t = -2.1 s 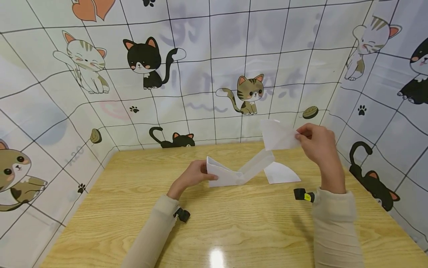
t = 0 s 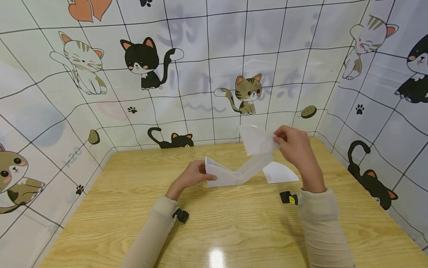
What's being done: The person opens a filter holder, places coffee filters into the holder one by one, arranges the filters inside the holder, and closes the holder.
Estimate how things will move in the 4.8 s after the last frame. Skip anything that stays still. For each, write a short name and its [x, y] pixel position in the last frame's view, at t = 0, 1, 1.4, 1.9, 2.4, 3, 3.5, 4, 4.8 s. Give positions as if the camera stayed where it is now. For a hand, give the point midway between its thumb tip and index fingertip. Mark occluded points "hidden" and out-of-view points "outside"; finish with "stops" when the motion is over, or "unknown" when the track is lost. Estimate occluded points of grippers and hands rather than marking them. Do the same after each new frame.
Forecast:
white paper coffee filter: [257, 141] [240, 148] [231, 151] [223, 156] [221, 157] [221, 158] [221, 160] stops
right hand: [277, 137] [260, 143] [249, 146] [240, 150] [237, 153] [236, 155] [237, 159] stops

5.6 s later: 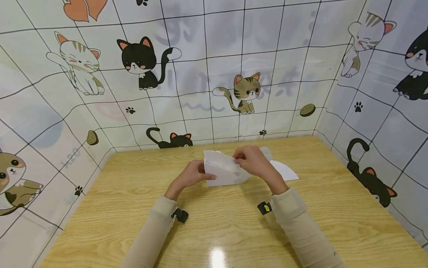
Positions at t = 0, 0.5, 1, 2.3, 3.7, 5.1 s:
white paper coffee filter: [220, 163] [220, 164] [220, 165] [219, 169] [218, 171] [218, 173]
right hand: [236, 161] [236, 163] [235, 164] [236, 168] [236, 173] [237, 172]

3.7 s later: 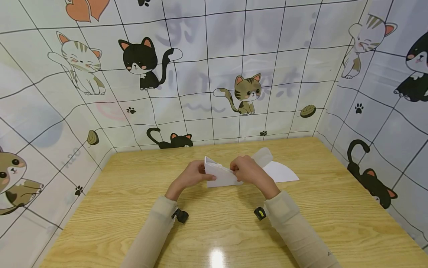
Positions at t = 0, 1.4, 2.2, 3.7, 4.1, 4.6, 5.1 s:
right hand: [237, 173] [238, 173] [246, 162] [277, 148] [282, 156] [287, 163] [288, 168]

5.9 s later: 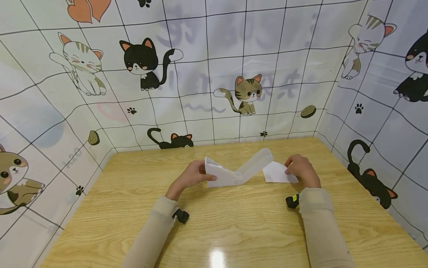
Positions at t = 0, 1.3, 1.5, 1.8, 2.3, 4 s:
white paper coffee filter: [279, 173] [279, 169] [279, 168] [278, 167] [279, 163] [279, 150]
right hand: [289, 169] [291, 165] [291, 164] [291, 163] [292, 160] [295, 148]

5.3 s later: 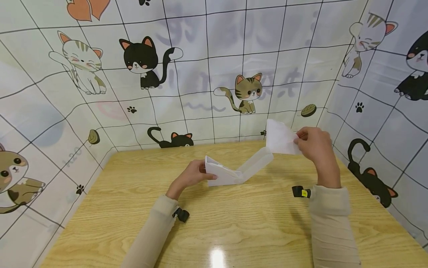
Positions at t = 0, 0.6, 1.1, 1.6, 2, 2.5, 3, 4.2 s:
white paper coffee filter: [281, 139] [281, 136] [278, 135] [278, 133] [274, 134] [262, 137] [252, 141] [240, 146]
right hand: [299, 138] [299, 135] [295, 134] [296, 133] [292, 134] [280, 136] [269, 139] [257, 143]

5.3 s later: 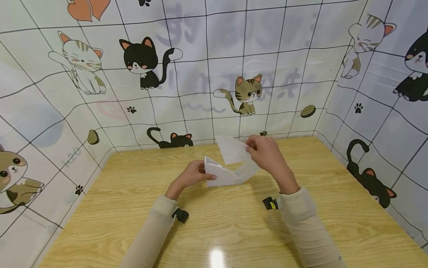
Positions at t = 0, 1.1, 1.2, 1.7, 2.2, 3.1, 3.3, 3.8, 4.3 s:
white paper coffee filter: [233, 150] [224, 157] [224, 158] [222, 161] [222, 163] stops
right hand: [249, 148] [239, 155] [239, 155] [238, 158] [238, 160] [236, 159] [238, 159] [238, 161] [238, 163]

